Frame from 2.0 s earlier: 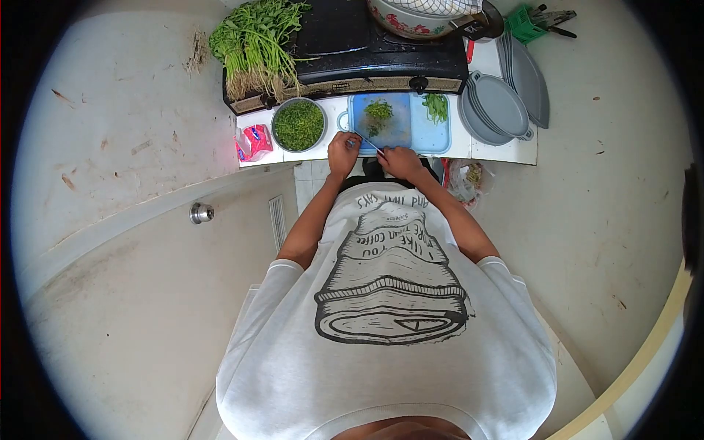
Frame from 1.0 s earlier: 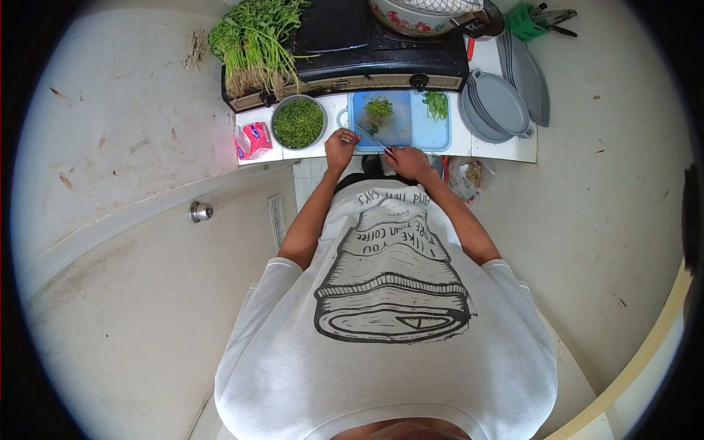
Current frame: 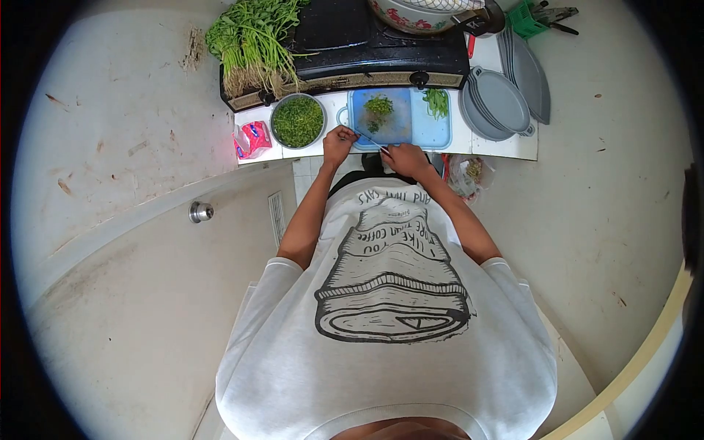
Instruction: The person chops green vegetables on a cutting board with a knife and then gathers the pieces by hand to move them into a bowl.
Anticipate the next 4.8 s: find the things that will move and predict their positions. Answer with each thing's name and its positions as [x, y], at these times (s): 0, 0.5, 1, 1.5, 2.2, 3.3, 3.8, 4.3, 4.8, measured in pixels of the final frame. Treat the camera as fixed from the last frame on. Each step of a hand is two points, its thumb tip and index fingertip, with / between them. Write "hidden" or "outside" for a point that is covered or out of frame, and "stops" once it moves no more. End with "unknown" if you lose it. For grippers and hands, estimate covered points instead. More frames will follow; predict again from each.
kitchen knife with red handle: [375, 142] [378, 145] [381, 142] [376, 145] [380, 145] [385, 141] [383, 132] [390, 127] [399, 133]
left hand: [357, 137]/[353, 136] [357, 137]/[353, 135] [358, 136]/[349, 136] [359, 137]/[348, 136] [359, 136]/[348, 139] [360, 137]/[348, 141] [356, 142]/[350, 143] [377, 145]/[383, 121] [377, 140]/[387, 111]
right hand: [383, 156]/[393, 156] [385, 159]/[395, 158] [388, 157]/[398, 157] [383, 160]/[394, 159] [389, 159]/[398, 159] [390, 154]/[400, 154] [391, 148]/[401, 147] [403, 143]/[409, 137] [413, 148]/[419, 143]

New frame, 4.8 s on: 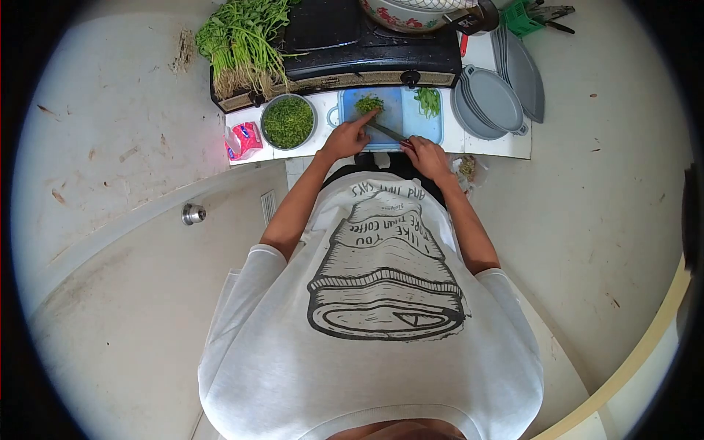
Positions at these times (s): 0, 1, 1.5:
left hand: [367, 141]/[377, 111] [354, 145]/[356, 119] [366, 134]/[372, 107]

